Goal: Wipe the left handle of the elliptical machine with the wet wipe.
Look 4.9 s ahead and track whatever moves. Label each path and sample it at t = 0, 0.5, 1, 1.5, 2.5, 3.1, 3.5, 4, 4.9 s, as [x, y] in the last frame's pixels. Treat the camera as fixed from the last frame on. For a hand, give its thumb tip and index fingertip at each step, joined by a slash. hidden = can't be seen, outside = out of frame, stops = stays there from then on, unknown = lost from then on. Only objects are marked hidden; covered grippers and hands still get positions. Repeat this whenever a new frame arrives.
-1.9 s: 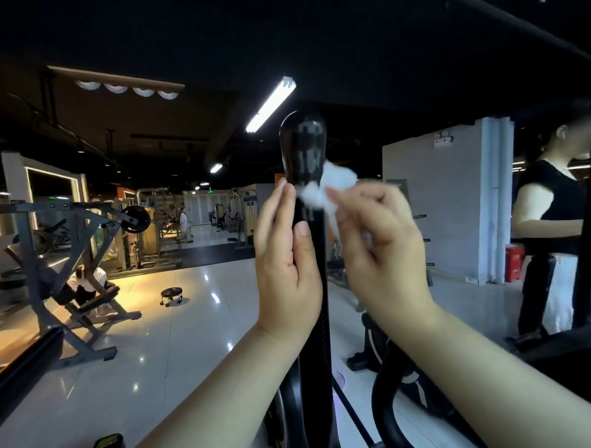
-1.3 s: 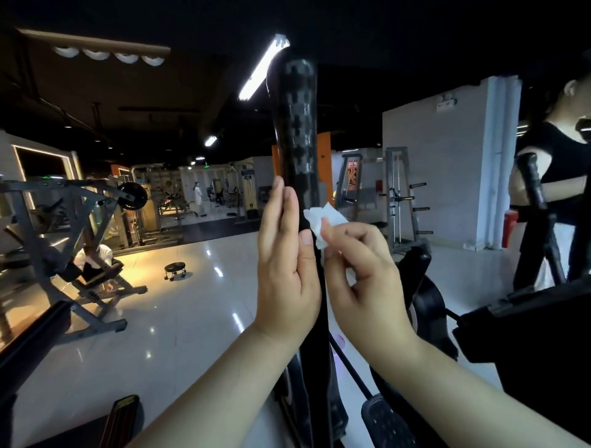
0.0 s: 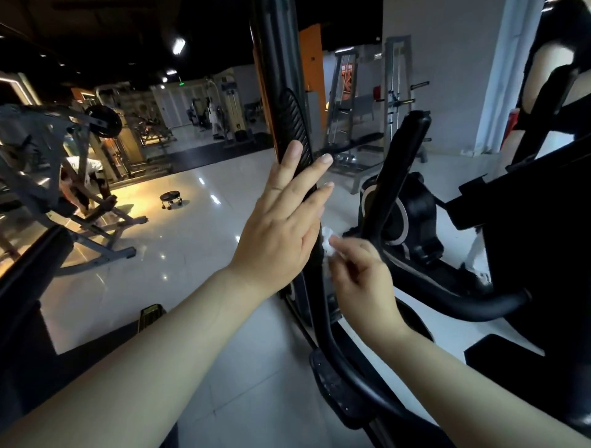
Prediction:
white wet wipe: [328, 241] [327, 282] [338, 341] [351, 364] [435, 423] [449, 433] [479, 280] [436, 286] [390, 249]
left hand: [313, 202]/[322, 182] [321, 250]/[328, 238] [323, 309]/[330, 309] [337, 345]/[329, 347] [390, 416]/[409, 396] [439, 404]/[447, 393] [454, 323]/[460, 303] [446, 295]/[434, 267] [365, 250]/[366, 247]
right hand: [334, 257]/[324, 238] [333, 291]/[322, 282] [346, 357]/[335, 360] [359, 385]/[354, 366] outside/[438, 426] [475, 436]/[454, 425] [499, 300]/[490, 278] [459, 291]/[443, 269] [412, 284]/[403, 269]

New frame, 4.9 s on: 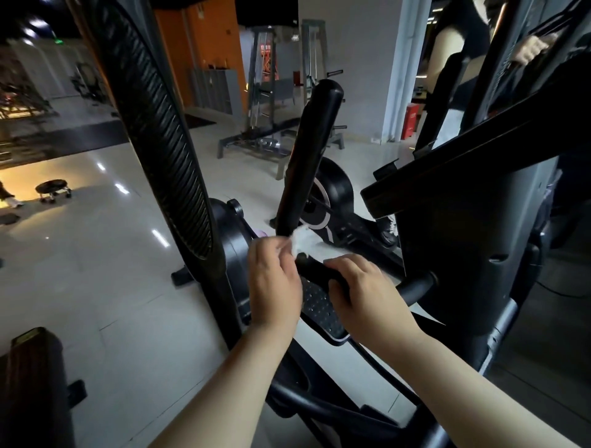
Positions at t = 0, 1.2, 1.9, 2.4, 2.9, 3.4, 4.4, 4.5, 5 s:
white wet wipe: [309, 244] [301, 141] [341, 86] [321, 171] [304, 229] [332, 248] [391, 289] [390, 297] [408, 435]
left hand: [283, 248]/[284, 244] [289, 176]/[297, 153] [295, 195]/[295, 149] [288, 206]/[285, 168] [293, 224]/[281, 191] [305, 250]/[292, 218] [371, 293]/[374, 274] [373, 297]/[376, 274] [384, 367]/[384, 334]
right hand: [333, 281]/[323, 265] [306, 157]/[301, 147] [336, 137]/[329, 121] [326, 189]/[322, 183] [306, 246]/[301, 253] [314, 281]/[302, 252] [417, 312]/[389, 285] [411, 312]/[384, 285] outside/[403, 439]

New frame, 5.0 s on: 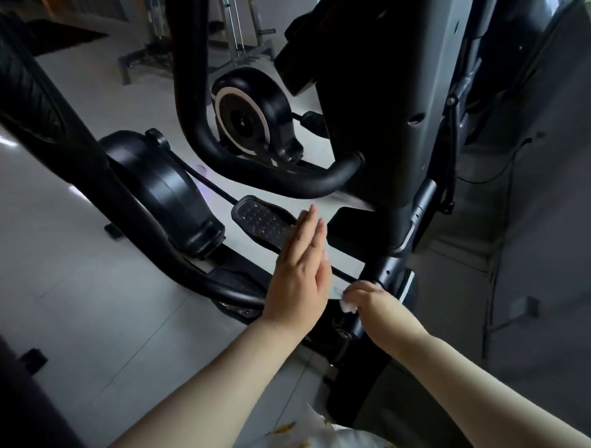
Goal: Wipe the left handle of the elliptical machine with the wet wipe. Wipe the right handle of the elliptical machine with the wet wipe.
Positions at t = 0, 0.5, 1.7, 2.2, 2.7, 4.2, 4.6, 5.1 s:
white wet wipe: [348, 303] [316, 303] [294, 318] [277, 300] [256, 296] [100, 183] outside outside
left hand: [320, 250]/[318, 221] [307, 315]/[304, 283] [277, 310]/[288, 289] [269, 319]/[278, 307] [242, 314]/[257, 298] [81, 201]/[81, 177] outside outside
right hand: [371, 314]/[344, 307] [326, 316]/[320, 282] [304, 323]/[303, 291] [307, 324]/[303, 287] [303, 327]/[292, 286] [107, 180]/[83, 95] outside outside

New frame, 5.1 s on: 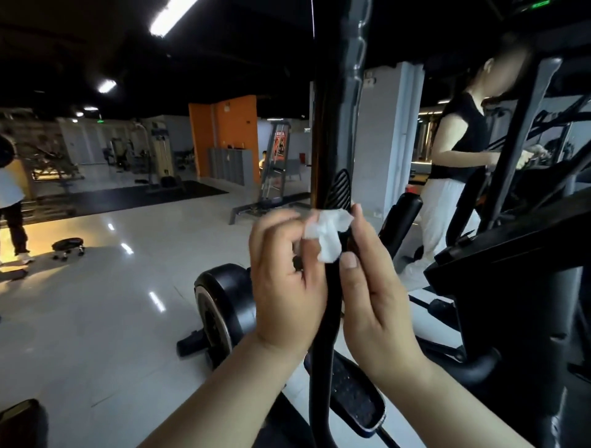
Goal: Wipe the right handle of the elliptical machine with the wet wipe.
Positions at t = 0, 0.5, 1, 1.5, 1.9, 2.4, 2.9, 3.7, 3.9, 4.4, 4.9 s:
white wet wipe: [326, 231] [333, 125] [329, 42] outside outside [332, 115] [332, 176] [332, 269] [334, 217] [317, 251] [324, 258]
left hand: [297, 231]/[302, 225] [306, 132]/[307, 134] [304, 53]/[304, 55] outside outside [298, 126]/[314, 102] [298, 188]/[311, 171] [311, 264]/[329, 262] [312, 227]/[316, 221] [312, 263]/[300, 248] [306, 252]/[314, 230]
right hand: [349, 252]/[356, 209] [360, 188]/[360, 152] [356, 105]/[366, 53] [361, 33]/outside [356, 31]/outside [355, 105]/[369, 37] [343, 171]/[367, 107] [356, 260]/[368, 203] [359, 259]/[372, 214] [317, 270]/[325, 239] [333, 271]/[330, 248]

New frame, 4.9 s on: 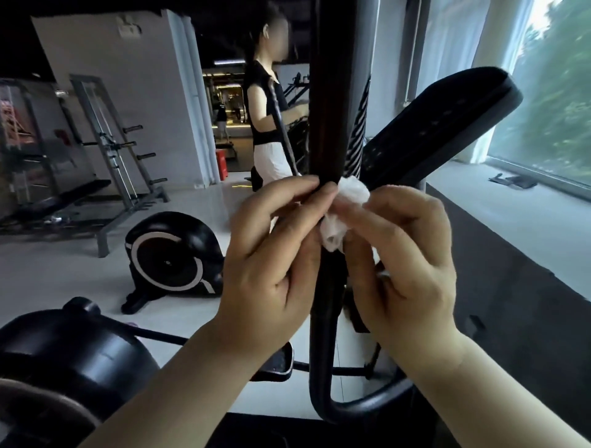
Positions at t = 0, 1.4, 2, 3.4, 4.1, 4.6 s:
white wet wipe: [343, 211] [364, 36] outside [342, 193] [342, 225] [339, 288]
left hand: [302, 215]/[311, 181] outside outside [317, 131]/[315, 80] [317, 197]/[318, 154] [315, 246]/[313, 205]
right hand: [361, 222]/[351, 195] [369, 59]/[378, 6] outside [359, 200]/[346, 173] [362, 227]/[360, 203] [350, 293]/[348, 273]

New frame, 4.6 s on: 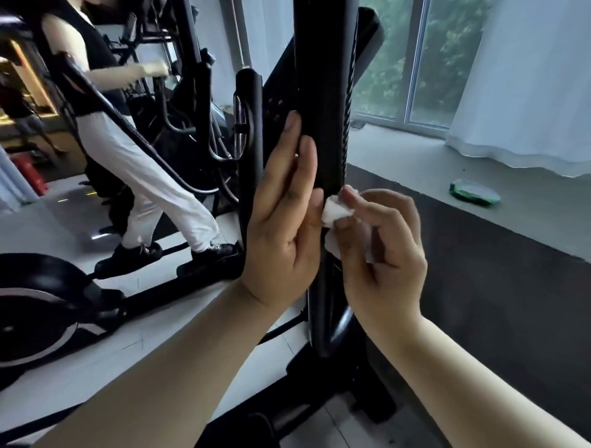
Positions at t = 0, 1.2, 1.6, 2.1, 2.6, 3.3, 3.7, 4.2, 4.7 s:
white wet wipe: [338, 219] [331, 287] [327, 333] [328, 327] [332, 323] [331, 338] [332, 337] [329, 347] [331, 346]
left hand: [306, 185]/[296, 139] [306, 234]/[289, 197] [312, 251]/[294, 210] [318, 275]/[301, 234] [318, 293]/[301, 255] [321, 317]/[303, 280] [322, 319]/[310, 283] [323, 318]/[326, 292] [331, 322]/[345, 295]
right hand: [349, 220]/[345, 199] [334, 287]/[337, 274] [327, 333]/[331, 329] [326, 329]/[330, 325] [328, 327]/[332, 323] [335, 346]/[330, 331] [336, 347]/[333, 323] [332, 359]/[333, 329] [334, 352]/[333, 328]

